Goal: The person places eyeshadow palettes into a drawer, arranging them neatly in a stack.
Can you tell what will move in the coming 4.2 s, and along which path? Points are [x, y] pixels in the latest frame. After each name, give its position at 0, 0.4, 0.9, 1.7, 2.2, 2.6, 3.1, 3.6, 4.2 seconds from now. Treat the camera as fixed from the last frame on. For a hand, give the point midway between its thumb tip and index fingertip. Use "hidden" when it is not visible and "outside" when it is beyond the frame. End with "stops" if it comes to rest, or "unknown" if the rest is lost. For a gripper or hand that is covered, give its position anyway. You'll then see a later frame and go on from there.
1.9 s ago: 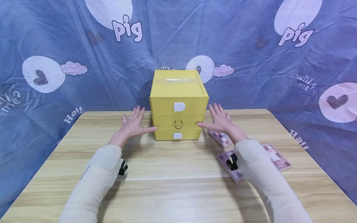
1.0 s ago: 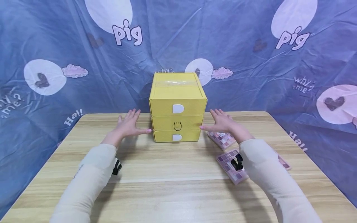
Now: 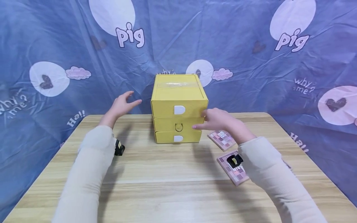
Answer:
yellow drawer with white tab: [179, 108] [179, 108] [179, 108] [179, 107] [180, 110] [180, 113] [181, 117] [182, 121] [183, 126]
left hand: [139, 95] [146, 87] [151, 85] [157, 87] stops
right hand: [202, 126] [191, 121] [185, 118] [181, 115] [184, 118] [184, 124] [185, 132] [185, 138] [187, 147]

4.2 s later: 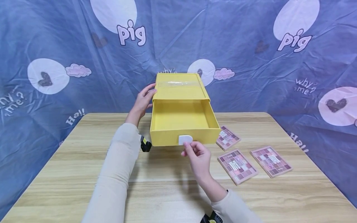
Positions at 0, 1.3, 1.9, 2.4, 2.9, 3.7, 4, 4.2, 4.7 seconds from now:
pink eyeshadow palette: [238, 167] [238, 167] [238, 167] [238, 167] [238, 167] [235, 166] [234, 165] [235, 164] [240, 153]
right hand: [189, 148] [189, 155] [205, 161] [232, 165] [244, 169] [243, 172] [244, 172] [245, 171] [254, 159]

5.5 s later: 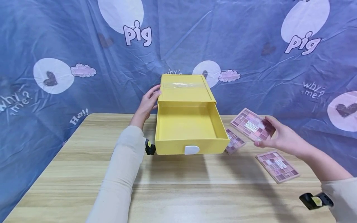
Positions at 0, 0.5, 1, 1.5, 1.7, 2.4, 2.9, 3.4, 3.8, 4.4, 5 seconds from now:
pink eyeshadow palette: [253, 126] [244, 111] [222, 106] [202, 112] [195, 114] [183, 122] [178, 128] [177, 130] stops
right hand: [267, 130] [257, 114] [235, 108] [214, 112] [207, 114] [195, 122] [189, 126] [185, 131] [184, 132] [186, 121] [201, 99]

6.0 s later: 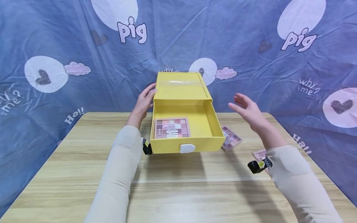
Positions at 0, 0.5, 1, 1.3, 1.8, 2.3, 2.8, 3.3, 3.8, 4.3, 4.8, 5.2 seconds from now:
pink eyeshadow palette lettered BACK: [230, 139] [230, 139] [230, 139] [230, 139] [228, 138] [227, 137] [226, 137] [226, 136] [226, 128] [227, 121] [229, 111] [230, 103]
right hand: [238, 99] [236, 115] [235, 128] [235, 133] [234, 141] [234, 145] [233, 146] [235, 143] [239, 136] [243, 128] [250, 115] [252, 109]

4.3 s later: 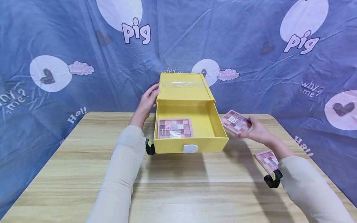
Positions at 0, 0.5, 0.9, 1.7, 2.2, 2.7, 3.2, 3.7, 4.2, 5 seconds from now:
pink eyeshadow palette lettered BACK: [235, 123] [238, 114] [240, 107] [237, 99] [224, 99] [205, 105] [194, 111] [188, 116] [184, 120] [177, 125]
right hand: [245, 129] [252, 117] [255, 110] [252, 100] [239, 100] [221, 107] [209, 113] [202, 117] [198, 120] [191, 124]

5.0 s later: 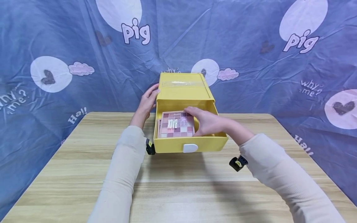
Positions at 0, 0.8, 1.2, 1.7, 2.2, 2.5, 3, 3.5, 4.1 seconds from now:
right hand: [190, 124] [188, 127] [189, 126] [194, 113] [210, 103] [226, 103] [254, 113] [269, 125] [282, 145]

